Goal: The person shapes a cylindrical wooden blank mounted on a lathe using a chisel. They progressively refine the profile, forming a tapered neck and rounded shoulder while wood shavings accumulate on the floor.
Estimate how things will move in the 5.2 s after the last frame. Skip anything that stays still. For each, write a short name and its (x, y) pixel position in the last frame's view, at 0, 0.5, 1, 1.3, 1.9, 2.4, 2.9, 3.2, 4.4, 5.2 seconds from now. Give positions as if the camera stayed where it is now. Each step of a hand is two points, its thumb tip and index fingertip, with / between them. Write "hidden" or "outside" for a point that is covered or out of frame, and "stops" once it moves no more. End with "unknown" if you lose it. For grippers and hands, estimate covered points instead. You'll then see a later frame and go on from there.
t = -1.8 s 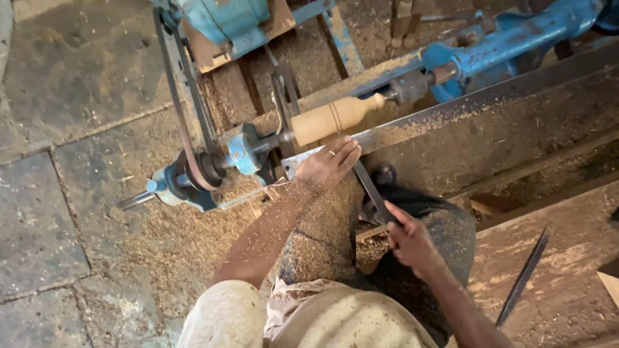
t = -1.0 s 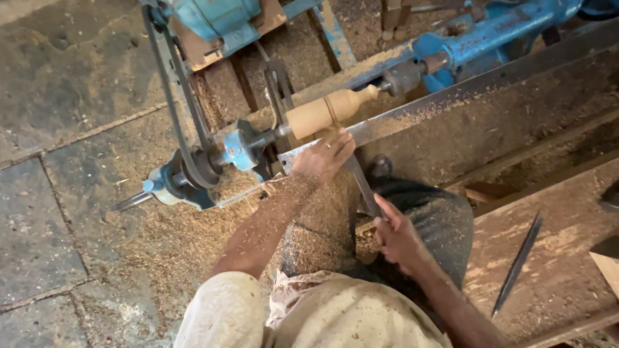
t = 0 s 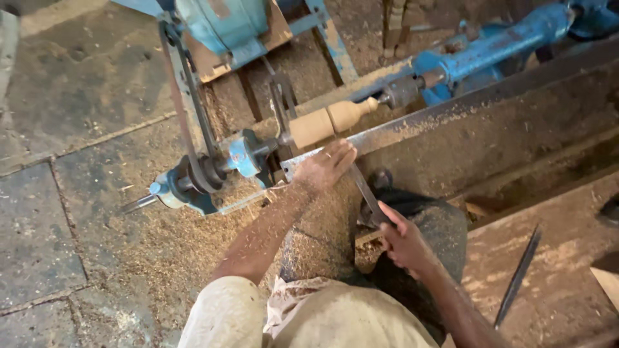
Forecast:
narrow steel turning chisel: (367, 195) (363, 194) (362, 192) (364, 190) (363, 194) (411, 187) (469, 226) (516, 232) (363, 192) (361, 196)
left hand: (337, 172)/(353, 150) (341, 166)/(353, 145) (344, 165)/(354, 145) (344, 161)/(354, 141) (342, 162)/(354, 142) (402, 203)/(397, 198) (355, 221)/(357, 188) (380, 205)/(386, 177) (340, 165)/(354, 149) (340, 170)/(356, 151)
right hand: (382, 226)/(381, 204) (372, 228)/(373, 206) (371, 228)/(374, 205) (375, 229)/(377, 209) (371, 226)/(371, 205) (416, 233)/(418, 222) (449, 262)/(439, 260) (483, 258)/(476, 258) (370, 223)/(373, 199) (365, 230)/(370, 207)

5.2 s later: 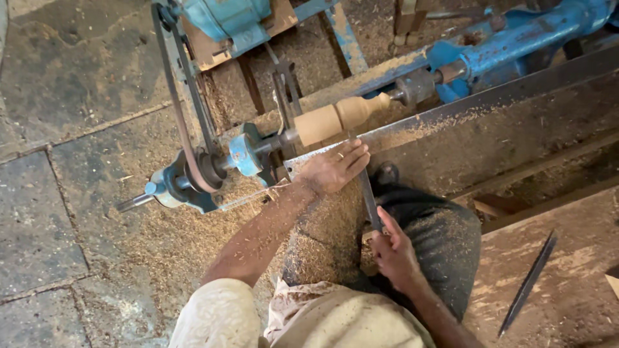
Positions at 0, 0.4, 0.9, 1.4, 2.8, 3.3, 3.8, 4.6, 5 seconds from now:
narrow steel turning chisel: (370, 201) (377, 197) (387, 192) (399, 207) (378, 195) (378, 193) (377, 188) (372, 194) (395, 190)
left hand: (349, 173)/(366, 154) (347, 172)/(366, 152) (355, 153)/(365, 125) (394, 174)/(392, 161) (350, 162)/(360, 141) (348, 160)/(359, 139) (348, 162)/(359, 137) (345, 163)/(357, 138) (406, 208)/(410, 205)
right hand: (375, 236)/(379, 212) (385, 232)/(386, 205) (401, 231)/(402, 205) (420, 243)/(420, 213) (387, 225)/(387, 202) (389, 222)/(388, 198) (388, 222)/(388, 198) (383, 221)/(382, 199) (443, 234)/(435, 207)

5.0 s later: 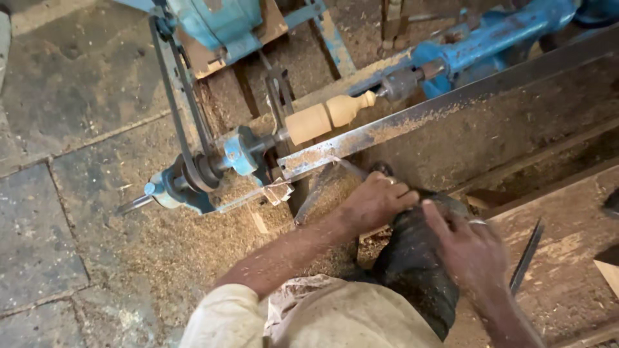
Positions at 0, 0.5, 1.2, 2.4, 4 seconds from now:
narrow steel turning chisel: (392, 189) (367, 201) (369, 193) (378, 189) (509, 279)
left hand: (402, 205)/(406, 202) (342, 175)/(362, 153) (349, 163)/(362, 144) (347, 166)/(360, 142) (383, 227)/(384, 205)
right hand: (438, 229)/(429, 202) (372, 224)/(365, 217) (372, 218)/(375, 196) (389, 210)/(386, 185) (575, 303)/(565, 310)

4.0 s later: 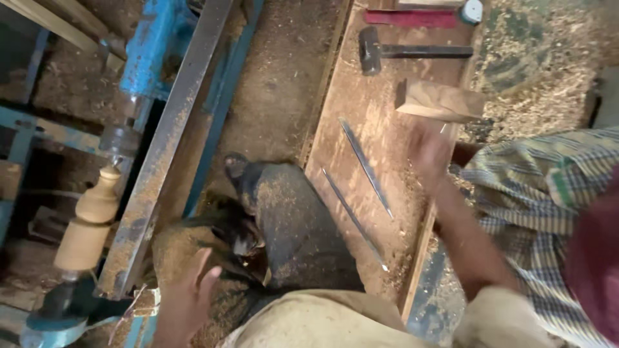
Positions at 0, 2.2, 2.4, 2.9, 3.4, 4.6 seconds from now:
wide flat chisel with handle: hidden hidden hidden (263, 198) (242, 176) (222, 163)
left hand: (215, 274)/(206, 252) (352, 158)/(350, 135) (315, 126)/(314, 116) (278, 226)/(259, 215) (225, 206)/(191, 190) (203, 213)/(191, 183)

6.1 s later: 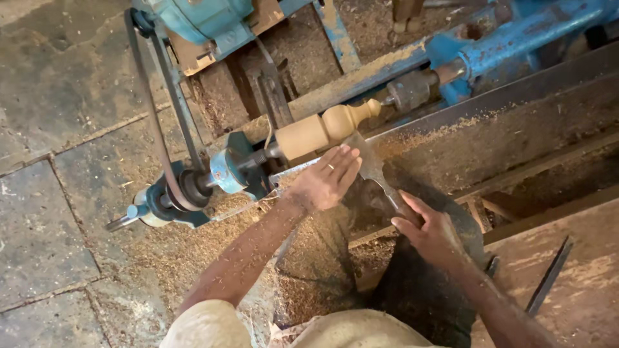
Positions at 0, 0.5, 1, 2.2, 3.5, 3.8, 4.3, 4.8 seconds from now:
wide flat chisel with handle: (385, 187) (379, 193) (368, 197) (374, 192) (335, 202) (334, 203) (346, 200) (355, 197)
right hand: (397, 221)/(404, 192) (382, 227)/(396, 198) (377, 224)/(372, 207) (389, 212)/(381, 197) (326, 216)/(329, 203) (325, 214)/(328, 204) (338, 216)/(341, 205) (354, 215)/(354, 204)

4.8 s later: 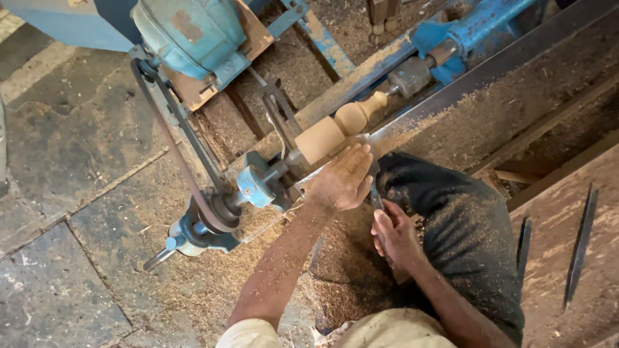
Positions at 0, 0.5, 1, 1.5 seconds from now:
wide flat chisel with handle: (375, 195) (383, 189) (397, 180) (406, 174)
left hand: (369, 178)/(368, 155) (369, 179)/(369, 153) (374, 183)/(377, 151) (375, 186)/(380, 151)
right hand: (378, 213)/(374, 203) (390, 208)/(384, 198) (411, 200)/(401, 191) (424, 190)/(413, 179)

